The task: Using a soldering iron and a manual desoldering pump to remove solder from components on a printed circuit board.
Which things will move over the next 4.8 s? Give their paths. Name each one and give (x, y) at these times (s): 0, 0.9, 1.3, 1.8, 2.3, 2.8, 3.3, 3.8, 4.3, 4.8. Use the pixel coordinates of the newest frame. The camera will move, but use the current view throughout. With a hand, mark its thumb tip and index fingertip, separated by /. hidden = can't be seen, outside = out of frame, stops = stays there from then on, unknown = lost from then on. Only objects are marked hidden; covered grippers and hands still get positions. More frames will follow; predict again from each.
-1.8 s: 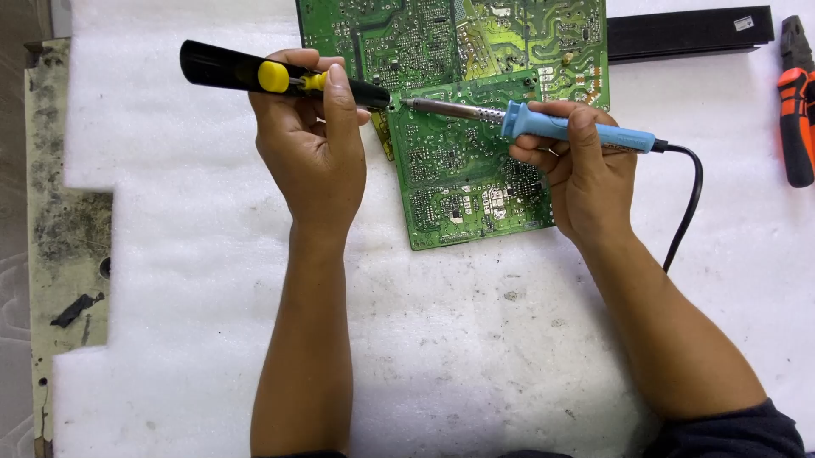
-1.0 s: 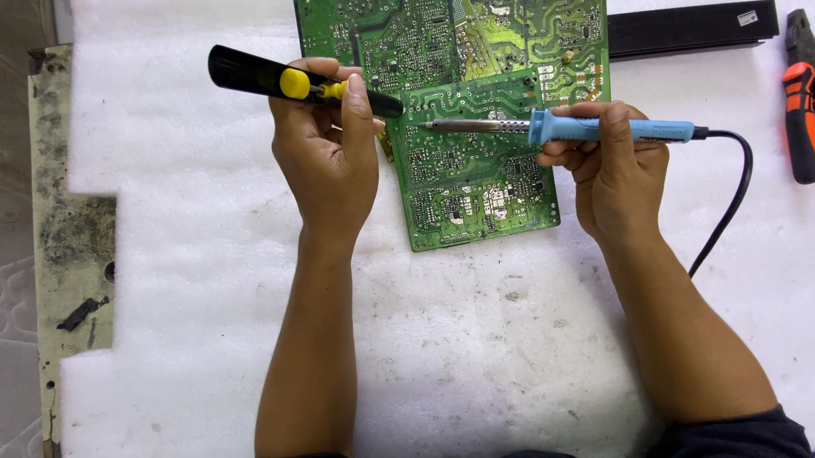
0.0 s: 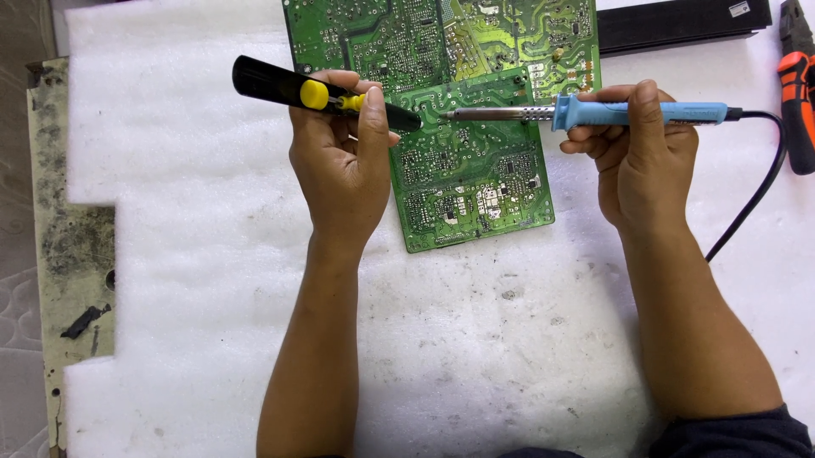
black and yellow desoldering pump: (327, 97) (336, 98) (327, 97) (299, 94) (288, 91) stops
blue-handled soldering iron: (586, 113) (598, 111) (583, 110) (558, 123) (536, 126) (534, 136) (555, 129) (539, 135) (553, 127) (532, 133)
left hand: (374, 96)/(355, 82) (382, 99)/(366, 87) (374, 96)/(358, 84) (349, 91)/(334, 82) (338, 88)/(319, 81) stops
right hand: (646, 85)/(600, 96) (660, 79)/(616, 94) (644, 80)/(597, 94) (611, 94)/(569, 104) (587, 106)/(545, 111) (582, 112)/(538, 119) (608, 100)/(565, 112) (589, 109)/(543, 117) (606, 102)/(566, 111) (580, 110)/(542, 116)

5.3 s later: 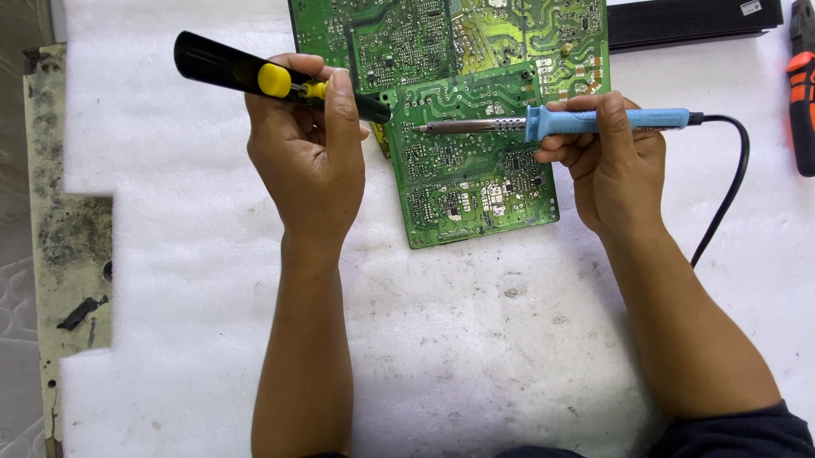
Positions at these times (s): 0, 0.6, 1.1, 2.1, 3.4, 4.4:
black and yellow desoldering pump: (284, 81) (290, 83) (292, 84) (313, 92) (348, 95) (392, 111)
blue-handled soldering iron: (556, 122) (540, 126) (559, 118) (575, 125) (591, 127) (571, 137)
left hand: (339, 78)/(319, 71) (343, 78)/(324, 73) (344, 79)/(326, 73) (346, 80)/(336, 78) (397, 108)/(385, 92) (418, 140)/(414, 101)
right hand: (610, 99)/(570, 105) (591, 103)/(551, 109) (613, 94)/(571, 103) (632, 103)/(590, 109) (641, 100)/(605, 111) (611, 111)/(581, 123)

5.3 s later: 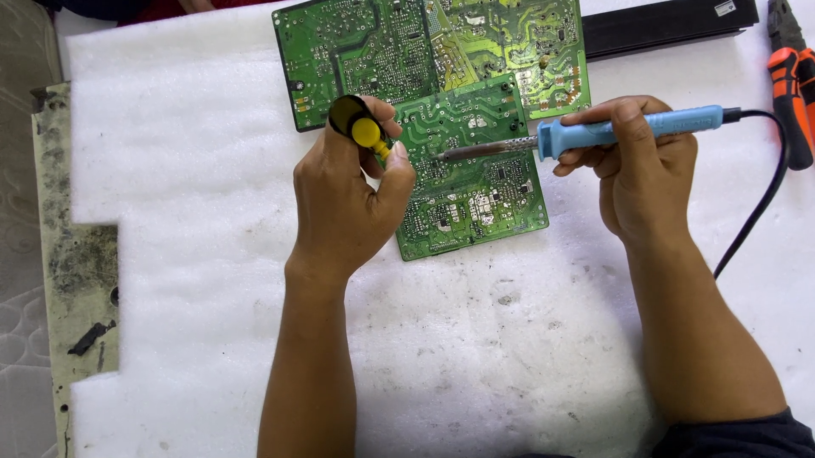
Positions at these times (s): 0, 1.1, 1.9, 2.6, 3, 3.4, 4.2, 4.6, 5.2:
black and yellow desoldering pump: (362, 129) (353, 124) stops
blue-handled soldering iron: (578, 136) (577, 125) (571, 124) (582, 126) (598, 123) (612, 121) (624, 121) (611, 125) (601, 126)
right hand: (621, 99)/(587, 125) (627, 94)/(584, 109) (620, 97)/(581, 109) (637, 87)/(591, 109) (651, 80)/(604, 109) (670, 75)/(626, 105) (695, 70)/(639, 101) (677, 75)/(626, 105) (662, 80)/(613, 111)

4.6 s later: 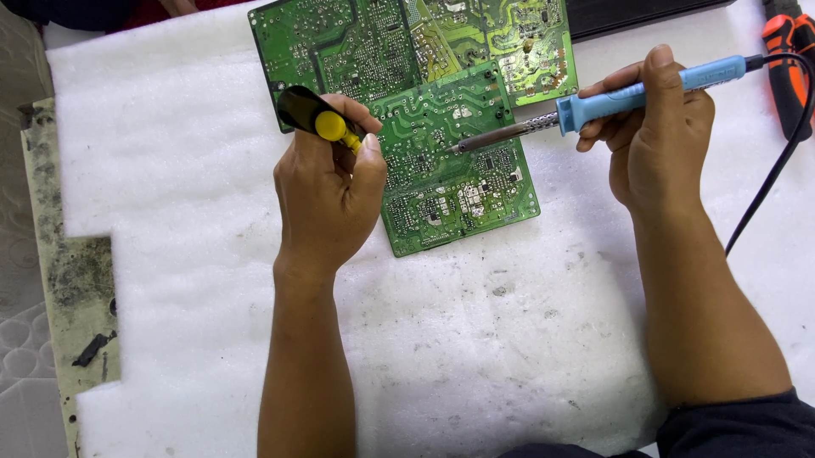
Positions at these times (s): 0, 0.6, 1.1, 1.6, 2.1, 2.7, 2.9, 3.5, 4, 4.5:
blue-handled soldering iron: (596, 107) (585, 109) (603, 97) (606, 105) (598, 108) (586, 110) (586, 106) (612, 96) (600, 99) (574, 101)
right hand: (660, 51)/(610, 86) (645, 57)/(597, 92) (670, 48)/(613, 83) (674, 48)/(618, 86) (663, 54)/(609, 93) (646, 61)/(592, 96) (646, 60)/(591, 96) (687, 41)/(623, 82) (672, 47)/(609, 86) (638, 56)/(577, 89)

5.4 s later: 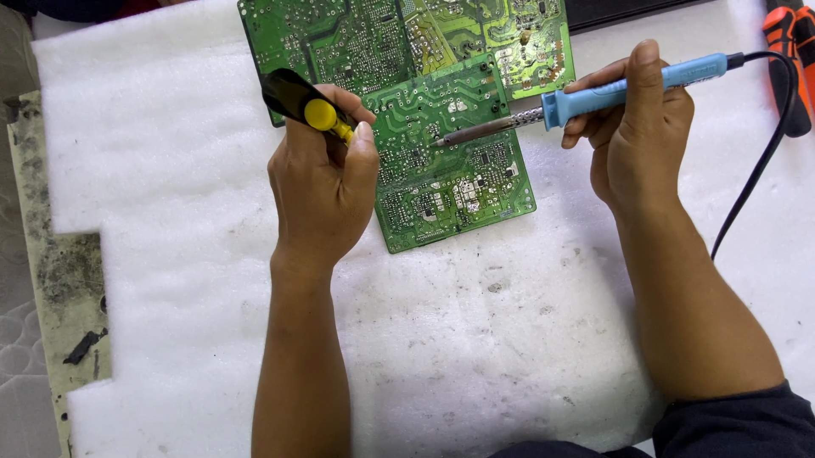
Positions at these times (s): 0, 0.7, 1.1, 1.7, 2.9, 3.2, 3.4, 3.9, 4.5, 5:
blue-handled soldering iron: (579, 102) (621, 89) (600, 83) (581, 91) (607, 94) (598, 98) (591, 101) (598, 101) (607, 93) (614, 86)
right hand: (649, 47)/(591, 87) (696, 26)/(634, 71) (673, 35)/(610, 69) (646, 45)/(588, 77) (676, 33)/(617, 77) (664, 39)/(609, 79) (656, 42)/(604, 80) (658, 38)/(609, 82) (675, 31)/(618, 73) (686, 28)/(625, 68)

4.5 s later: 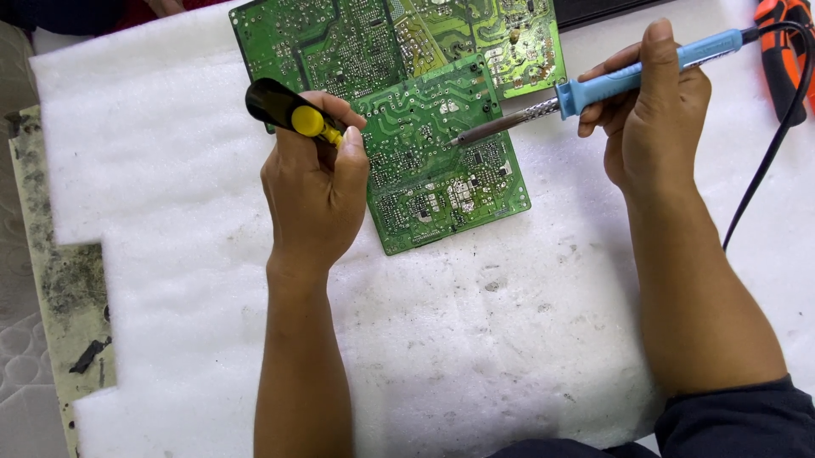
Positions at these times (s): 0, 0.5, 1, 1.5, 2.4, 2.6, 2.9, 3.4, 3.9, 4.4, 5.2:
blue-handled soldering iron: (596, 89) (603, 81) (586, 88) (577, 93) (577, 94) (570, 97) (561, 98) (582, 87) (572, 95) (586, 89) (596, 83)
right hand: (661, 25)/(607, 69) (672, 22)/(614, 64) (651, 31)/(596, 73) (641, 32)/(585, 75) (641, 39)/(585, 78) (633, 46)/(577, 81) (618, 54)/(570, 84) (647, 40)/(591, 70) (633, 42)/(582, 79) (653, 33)/(596, 74) (661, 28)/(603, 68)

